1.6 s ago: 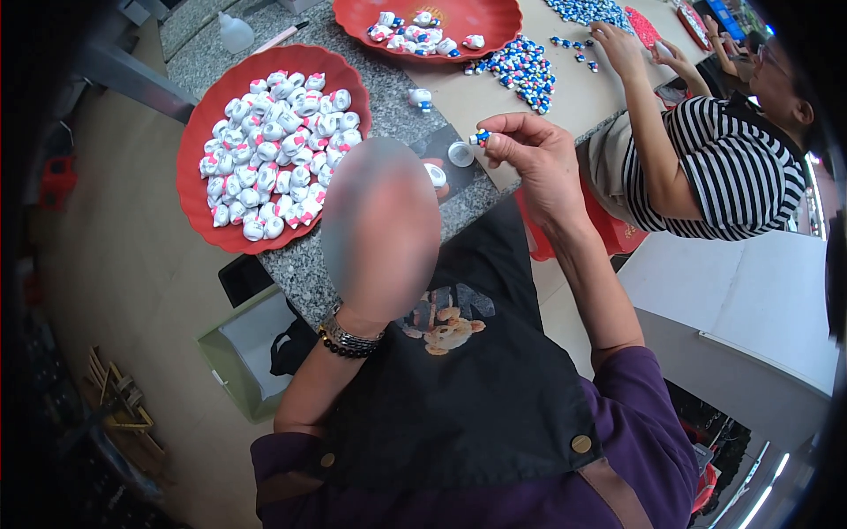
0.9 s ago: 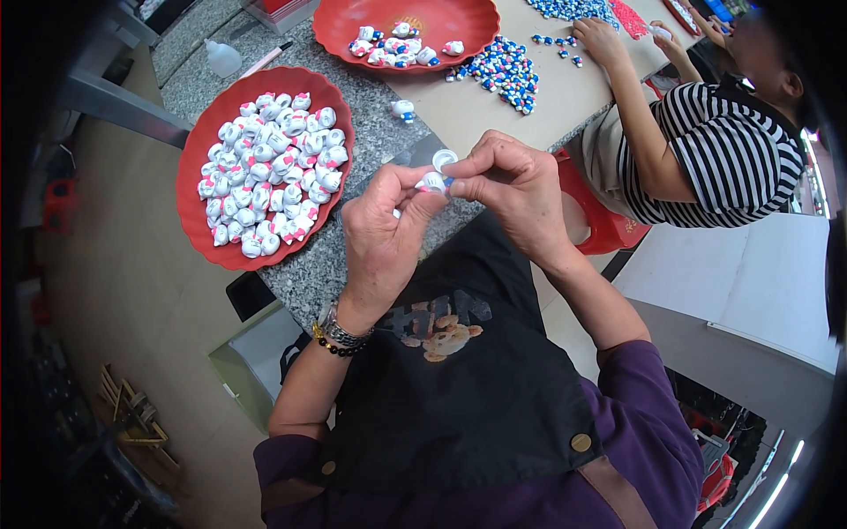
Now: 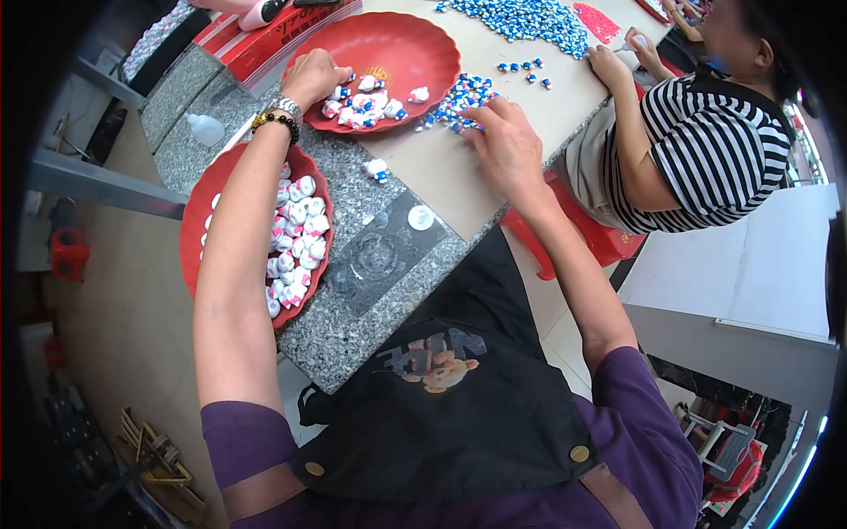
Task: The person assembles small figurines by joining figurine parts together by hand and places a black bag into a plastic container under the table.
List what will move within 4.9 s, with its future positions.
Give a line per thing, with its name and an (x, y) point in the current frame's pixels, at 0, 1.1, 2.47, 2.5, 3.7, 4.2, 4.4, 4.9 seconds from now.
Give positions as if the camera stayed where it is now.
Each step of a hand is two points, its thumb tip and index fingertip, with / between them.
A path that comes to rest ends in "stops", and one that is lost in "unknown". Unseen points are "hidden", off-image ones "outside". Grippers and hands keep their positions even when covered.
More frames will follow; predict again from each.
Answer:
white figurine head with pink bow: hidden hidden hidden hidden (389, 267) (393, 239) (397, 241) (392, 235)
small blue figurine body: hidden hidden (430, 269) (430, 267) (429, 210) (423, 226) (415, 236) (409, 231)
white figurine head with pink bow: hidden hidden (416, 335) (415, 334) (387, 310) (397, 291) hidden hidden
left hand: (349, 72)/(334, 78) (425, 296)/(432, 303) (408, 256)/(429, 272) (406, 255)/(427, 271) (371, 255)/(404, 248) (386, 245)/(402, 225) (395, 248)/(401, 226) (400, 235)/(390, 215)
right hand: (469, 132)/(469, 115) (459, 160)/(450, 152) (434, 272)/(432, 257) (436, 267)/(434, 251) (443, 206)/(437, 199) (428, 227)/(428, 216) (419, 238)/(419, 226) (411, 235)/(416, 219)

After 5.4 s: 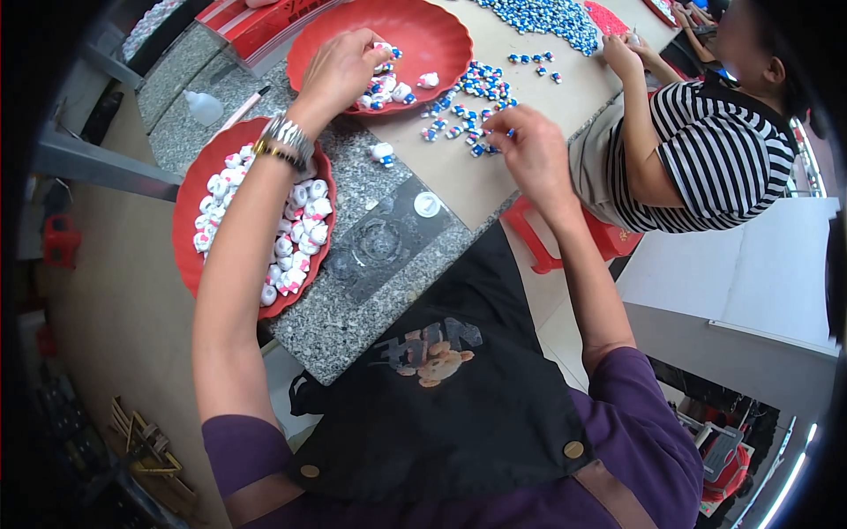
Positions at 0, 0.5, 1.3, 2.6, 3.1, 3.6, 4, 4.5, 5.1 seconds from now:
white figurine head with pink bow: hidden hidden (376, 269) (384, 259) (398, 226) (405, 233) (410, 246) (380, 120) hidden
small blue figurine body: hidden (481, 141) (451, 190) (436, 196) (435, 207) (426, 226) (426, 243) (401, 122) hidden
left hand: (389, 49)/(377, 48) (388, 50)/(375, 39) (340, 248)/(379, 244) (371, 252)/(390, 244) (388, 229)/(400, 213) (401, 241)/(396, 221) (411, 254)/(400, 240) (376, 127)/(375, 116) (404, 64)/(397, 62)
right hand: (494, 138)/(489, 124) (481, 148)/(481, 138) (451, 194)/(450, 185) (445, 195)/(441, 185) (435, 211)/(432, 198) (425, 231)/(425, 221) (422, 250)/(427, 238) (505, 156)/(505, 121) (496, 171)/(491, 154)

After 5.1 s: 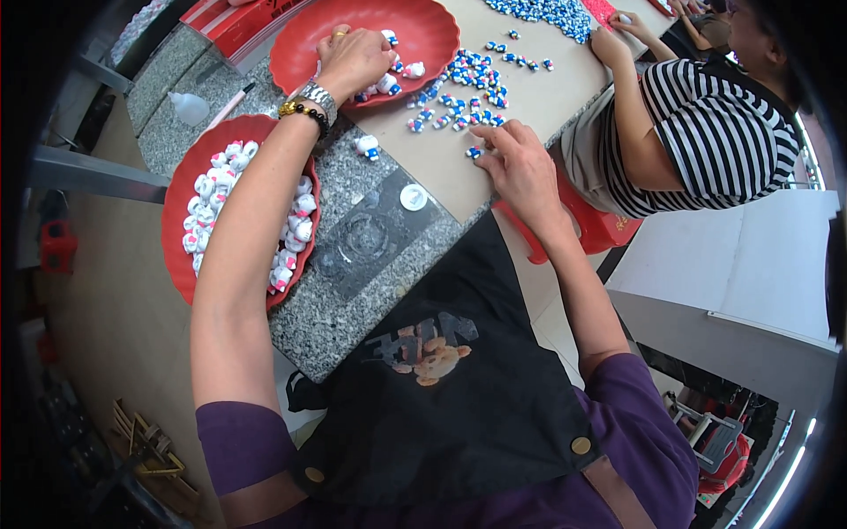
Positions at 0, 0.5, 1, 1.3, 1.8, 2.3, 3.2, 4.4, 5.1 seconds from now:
small blue figurine body: (474, 152) (491, 138) (442, 178) (428, 191) (425, 189) (421, 187) (423, 188) (428, 198) (422, 224)
white figurine head with pink bow: hidden hidden hidden hidden (220, 175) (234, 190) (274, 181) (396, 213) (404, 223)
white figurine head with pink bow: hidden hidden hidden hidden hidden (226, 212) (274, 220) (392, 254) hidden
pair of white figurine heads: hidden hidden hidden hidden (238, 215) (251, 237) (280, 254) (392, 289) (404, 295)
left hand: (391, 54)/(383, 52) (286, 216)/(265, 187) (297, 215)/(285, 190) (292, 211)/(283, 184) (231, 177)/(228, 160) (215, 211)/(228, 173) (239, 185)/(268, 159) (375, 215)/(402, 201) (403, 230)/(401, 217)
right hand: (486, 160)/(482, 142) (489, 147)/(484, 129) (449, 180)/(443, 166) (438, 192)/(433, 180) (440, 199)/(426, 189) (437, 190)/(428, 179) (440, 187)/(436, 177) (433, 198)/(431, 185) (424, 224)/(427, 214)

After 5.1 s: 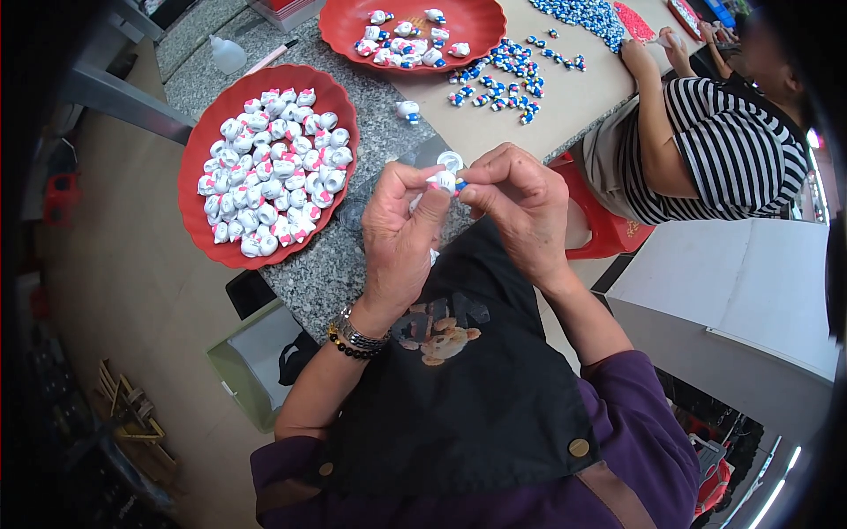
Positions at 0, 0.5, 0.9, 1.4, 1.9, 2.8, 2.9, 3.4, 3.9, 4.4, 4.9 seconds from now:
small blue figurine body: (459, 186) (452, 73) hidden hidden hidden hidden hidden hidden hidden hidden hidden
white figurine head with pink bow: (442, 183) (436, 63) hidden hidden hidden hidden hidden hidden hidden hidden hidden
white figurine head with pink bow: hidden hidden hidden hidden (443, 227) (386, 211) (387, 209) (398, 199) (420, 172) (447, 161) (448, 158)
pair of white figurine heads: (433, 255) (410, 157) (416, 188) (423, 228) (431, 265) (373, 282) (372, 279) (375, 269) (406, 248) hidden hidden
small blue figurine body: (527, 116) (525, 119) (525, 120) (497, 149) (466, 194) (469, 161) (469, 158) (470, 144) (467, 146) (463, 164) (461, 161)
left hand: (441, 188)/(439, 178) (434, 62)/(439, 73) (437, 35)/(410, 47) (463, 114)/(452, 130) (450, 169)/(465, 199) (355, 200)/(410, 195) (354, 199)/(408, 191) (378, 196)/(411, 189) (414, 168)/(427, 154) (455, 167)/(446, 155) (457, 165)/(445, 149)
right hand: (462, 187)/(465, 178) (497, 120)/(515, 70) (522, 130)/(529, 118) (498, 153)/(508, 143) (465, 203)/(472, 178) (470, 168)/(461, 161) (469, 168)/(461, 162) (472, 144)/(472, 140) (469, 142)/(468, 138) (466, 164)/(472, 153) (462, 166)/(471, 151)

